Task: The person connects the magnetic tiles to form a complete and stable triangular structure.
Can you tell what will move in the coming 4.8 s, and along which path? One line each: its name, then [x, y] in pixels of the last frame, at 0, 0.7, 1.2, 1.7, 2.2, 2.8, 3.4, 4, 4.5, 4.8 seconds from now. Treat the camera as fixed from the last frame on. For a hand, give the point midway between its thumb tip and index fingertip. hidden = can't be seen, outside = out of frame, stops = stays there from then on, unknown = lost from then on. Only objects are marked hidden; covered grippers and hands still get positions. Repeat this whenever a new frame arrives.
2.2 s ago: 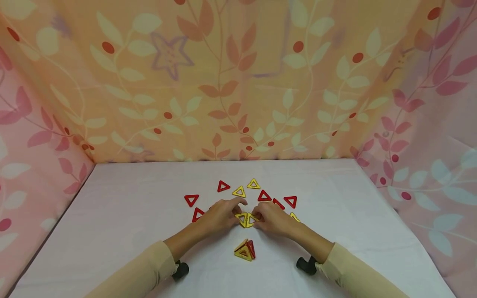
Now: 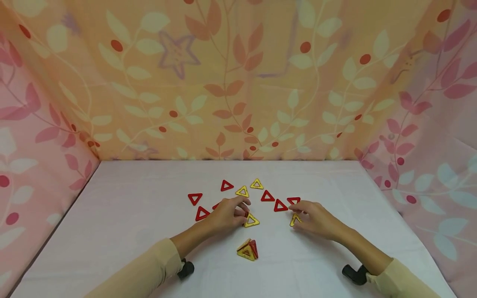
yellow and red triangle tile: [296, 220] [292, 222] [281, 222] [272, 221] [264, 220] [261, 218] [258, 218] stops
right hand: [291, 219] [292, 224] [280, 223] [270, 222] [264, 220] [259, 217] [258, 215] stops

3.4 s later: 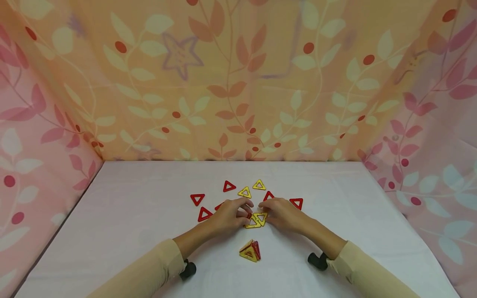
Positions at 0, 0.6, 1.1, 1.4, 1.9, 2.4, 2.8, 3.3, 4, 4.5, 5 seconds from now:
left hand: [252, 216] [252, 216] [251, 215] [251, 215] [251, 214] [251, 215] [251, 214] [250, 215] [237, 201] [225, 199] [225, 204]
right hand: [260, 216] [260, 216] [258, 216] [257, 218] [255, 220] stops

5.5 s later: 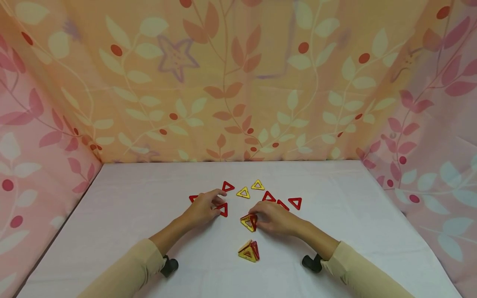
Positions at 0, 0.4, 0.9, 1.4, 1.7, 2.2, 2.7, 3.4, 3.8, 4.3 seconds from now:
red and yellow triangle tile: [223, 209] [224, 211] [226, 216] [230, 221] [233, 224] [235, 226] stops
left hand: [224, 205] [225, 207] [228, 211] [232, 217] [235, 220] [238, 222] stops

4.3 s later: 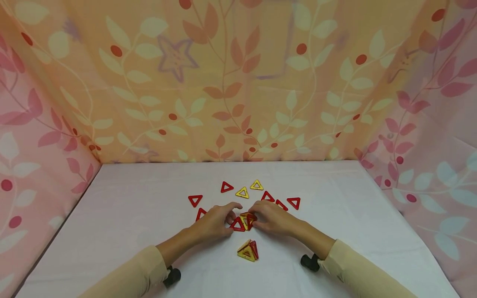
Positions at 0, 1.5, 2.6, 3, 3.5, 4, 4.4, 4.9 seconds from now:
left hand: [239, 222] [245, 213] [246, 214] [246, 217] [247, 218] [247, 220] [245, 223] [243, 226]

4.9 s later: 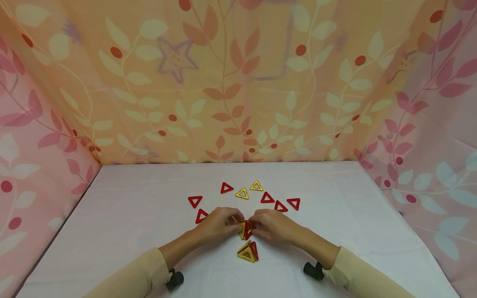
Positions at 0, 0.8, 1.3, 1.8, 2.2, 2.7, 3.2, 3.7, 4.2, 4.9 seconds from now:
yellow triangle tile: [242, 194] [242, 194] [242, 194] [242, 194] [243, 194] [243, 196] [243, 200] [244, 203] stops
red triangle tile: [267, 198] [267, 198] [267, 198] [266, 198] [264, 197] [263, 199] [260, 201] [259, 202] [258, 203] [253, 206]
left hand: [243, 227] [237, 211] [237, 189] [239, 189] [243, 190] [244, 193] [244, 197] [244, 200] stops
right hand: [249, 230] [254, 213] [264, 197] [264, 198] [263, 198] [262, 200] [260, 202] [259, 203] [257, 205] [254, 207]

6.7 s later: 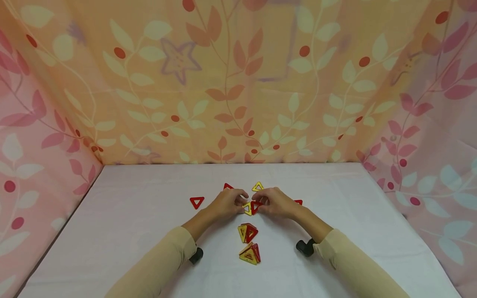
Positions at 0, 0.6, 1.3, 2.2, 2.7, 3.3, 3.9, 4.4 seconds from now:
red triangle tile: hidden hidden hidden [204, 218] [206, 218] [211, 216] [218, 211] [223, 208]
left hand: [246, 206] [246, 206] [242, 204] [202, 207] [203, 213] [211, 213] [218, 209] [223, 206]

